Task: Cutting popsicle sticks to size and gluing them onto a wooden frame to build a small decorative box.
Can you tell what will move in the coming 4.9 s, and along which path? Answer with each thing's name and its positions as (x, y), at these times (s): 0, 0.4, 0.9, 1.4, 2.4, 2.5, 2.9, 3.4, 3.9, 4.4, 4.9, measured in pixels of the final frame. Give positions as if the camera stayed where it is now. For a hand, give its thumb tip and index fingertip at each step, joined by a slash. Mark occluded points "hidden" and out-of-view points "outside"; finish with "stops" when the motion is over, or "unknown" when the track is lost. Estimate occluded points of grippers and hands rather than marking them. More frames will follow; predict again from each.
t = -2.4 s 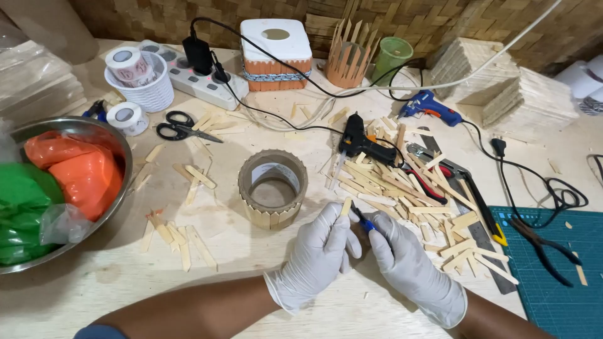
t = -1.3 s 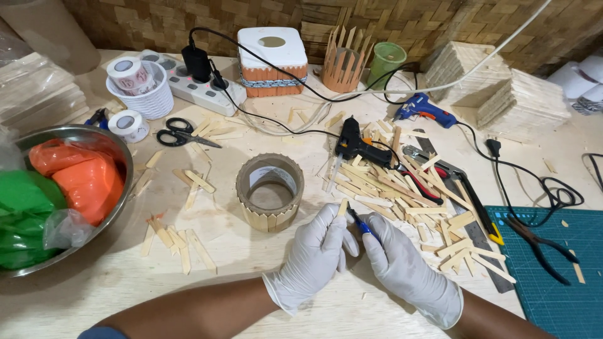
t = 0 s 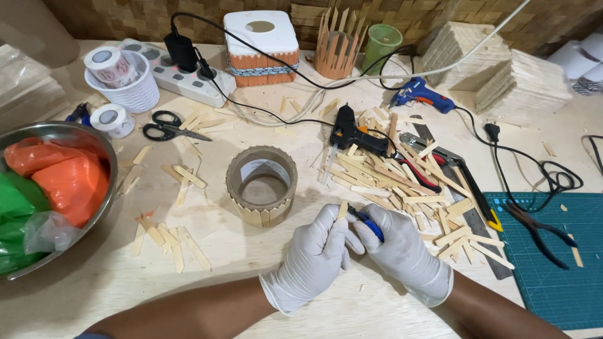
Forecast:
blue-handled flush cutters: (368, 223) (369, 211) (365, 215) (365, 223) (364, 226) (364, 225) (364, 227) (365, 229) (369, 230) (369, 217) (364, 223)
wooden popsicle stick: (342, 211) (333, 201) (335, 197) (338, 206) (339, 214) (340, 213) (340, 213) (341, 214) (345, 217) (339, 212) (339, 209)
left hand: (343, 219)/(347, 232) (335, 211)/(346, 213) (332, 202)/(343, 213) (339, 214)/(345, 219) (341, 221)/(346, 224) (341, 221)/(346, 225) (343, 221)/(346, 227) (344, 222)/(347, 227) (346, 226)/(350, 228) (341, 222)/(342, 228) (340, 218)/(341, 224)
right hand: (358, 224)/(364, 223) (367, 222)/(358, 219) (362, 220)/(365, 224) (363, 234)/(366, 227) (364, 237)/(360, 214) (364, 237)/(363, 213) (363, 235)/(358, 224) (364, 236)/(360, 221) (361, 230)/(367, 235) (359, 227)/(362, 205) (363, 230)/(372, 228)

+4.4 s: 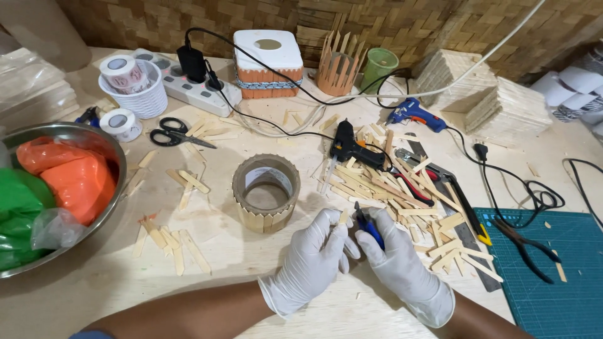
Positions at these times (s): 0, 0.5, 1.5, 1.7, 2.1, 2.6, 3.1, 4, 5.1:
left hand: (344, 228)/(344, 234) (343, 224)/(343, 230) (343, 229)/(342, 236) (343, 229)/(343, 236) (348, 233)/(352, 236) (342, 225)/(348, 229) (342, 221)/(349, 223) (345, 226)/(346, 232) (344, 231)/(349, 234)
right hand: (359, 235)/(361, 215) (363, 238)/(371, 237) (362, 239)/(368, 231) (362, 239)/(367, 224) (363, 241)/(365, 230) (370, 223)/(356, 224) (366, 238)/(365, 214) (362, 240)/(365, 235) (361, 242)/(358, 221)

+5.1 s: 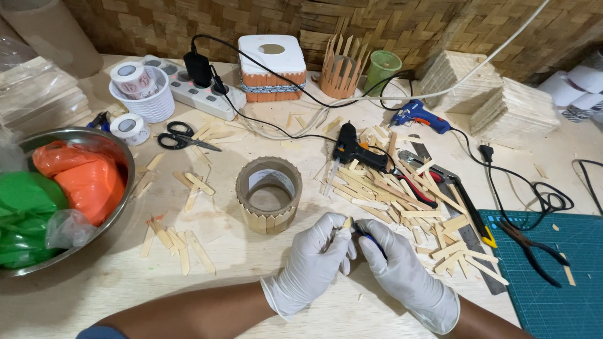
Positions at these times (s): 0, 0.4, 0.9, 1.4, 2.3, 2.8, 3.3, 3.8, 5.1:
blue-handled flush cutters: (367, 236) (369, 240) (377, 224) (365, 231) (375, 234) stops
wooden popsicle stick: (346, 224) (348, 226) (349, 225) (351, 225) (244, 284) (243, 317) outside outside (300, 223)
black hot glue gun: (354, 151) (354, 151) (354, 151) (354, 151) (354, 151) (365, 138) (484, 173) (448, 253) (368, 228)
left hand: (346, 232)/(351, 236) (348, 234)/(353, 238) (348, 233)/(353, 238) (352, 231)/(357, 233) (222, 268)/(248, 284) (243, 332)/(263, 329) outside outside (294, 255)/(297, 245)
right hand: (364, 243)/(361, 223) (364, 242)/(362, 234) (371, 227)/(372, 232) (347, 232)/(354, 203) (380, 176)/(391, 154) (382, 151)/(391, 128) (454, 196)/(460, 172) (412, 255)/(399, 242) (362, 242)/(361, 217)

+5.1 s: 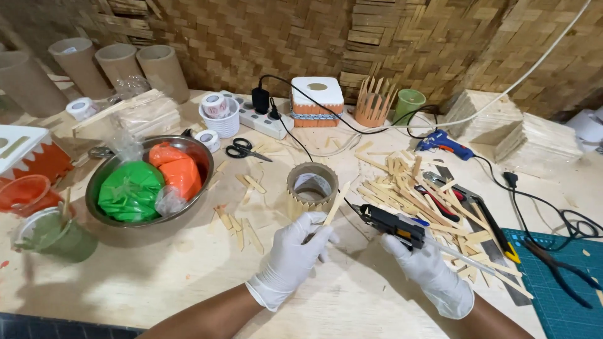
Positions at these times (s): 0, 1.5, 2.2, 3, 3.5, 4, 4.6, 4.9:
wooden popsicle stick: (335, 205) (339, 216) (341, 211) (338, 214) (341, 213) (328, 197) (323, 195) (327, 199)
black hot glue gun: (391, 224) (387, 229) (384, 233) (371, 245) (376, 240) (408, 184) (356, 147) (342, 150)
left hand: (329, 228)/(331, 223) (332, 234)/(332, 231) (329, 232)/(332, 233) (328, 231)/(328, 235) (325, 230)/(325, 233) (314, 218)/(320, 220) (312, 219)/(311, 217) (314, 221)/(314, 219)
right hand: (386, 237)/(386, 218) (378, 237)/(373, 237) (375, 240)/(374, 228) (357, 250)/(378, 225) (385, 231)/(381, 225) (403, 199)/(409, 182) (358, 160)/(368, 152) (345, 161)/(350, 141)

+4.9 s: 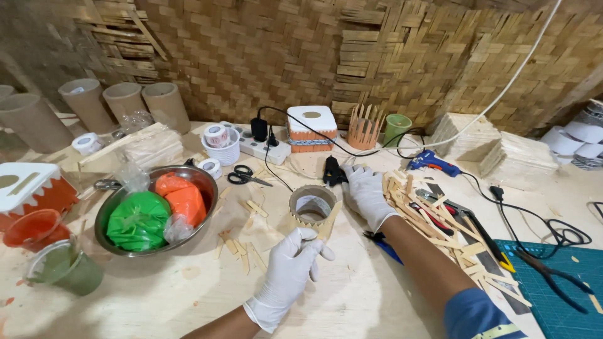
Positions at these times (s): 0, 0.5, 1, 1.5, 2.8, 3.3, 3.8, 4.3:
wooden popsicle stick: (330, 220) (336, 217) (391, 195) (406, 188) (345, 240) (342, 238) (338, 235) (339, 234)
cardboard tube covered with sticks: (312, 210) (312, 210) (312, 210) (315, 211) (343, 231) stops
left hand: (319, 242)/(319, 240) (329, 238)/(332, 239) (332, 214)/(333, 207) (328, 241)/(318, 223) (349, 255)/(348, 241) (345, 252)/(346, 239) (337, 237)/(343, 233) (331, 233)/(339, 230)
right hand: (342, 184)/(345, 165) (340, 228)/(337, 226) (385, 202)/(380, 197) (402, 197)/(392, 191) (367, 252)/(369, 237) (364, 254)/(362, 238) (365, 249)/(359, 235) (381, 234)/(376, 224)

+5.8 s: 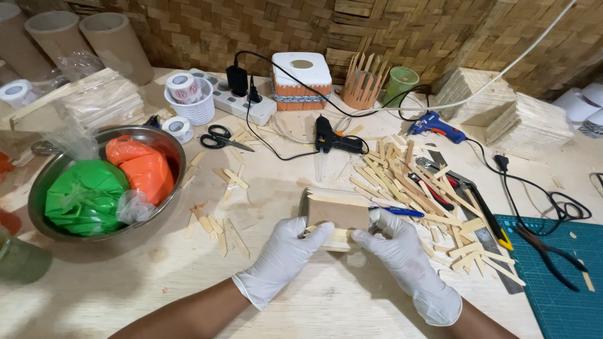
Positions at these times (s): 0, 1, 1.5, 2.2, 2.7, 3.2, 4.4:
wooden popsicle stick: (337, 233) (337, 233) (337, 228) (340, 234) (341, 234) (341, 228) (336, 215)
cardboard tube covered with sticks: (336, 218) (336, 219) (333, 219) (338, 214) (338, 215) (334, 208) (338, 205)
left hand: (330, 226)/(337, 222) (332, 228)/(338, 224) (319, 215)/(332, 220) (334, 231)/(339, 224) (333, 231)/(338, 221) (331, 227)/(336, 213) (328, 231)/(307, 220)
right hand: (354, 234)/(361, 229) (359, 228)/(364, 233) (360, 230)/(357, 225) (355, 236)/(355, 224) (357, 236)/(356, 223) (364, 232)/(363, 215) (357, 223)/(358, 222)

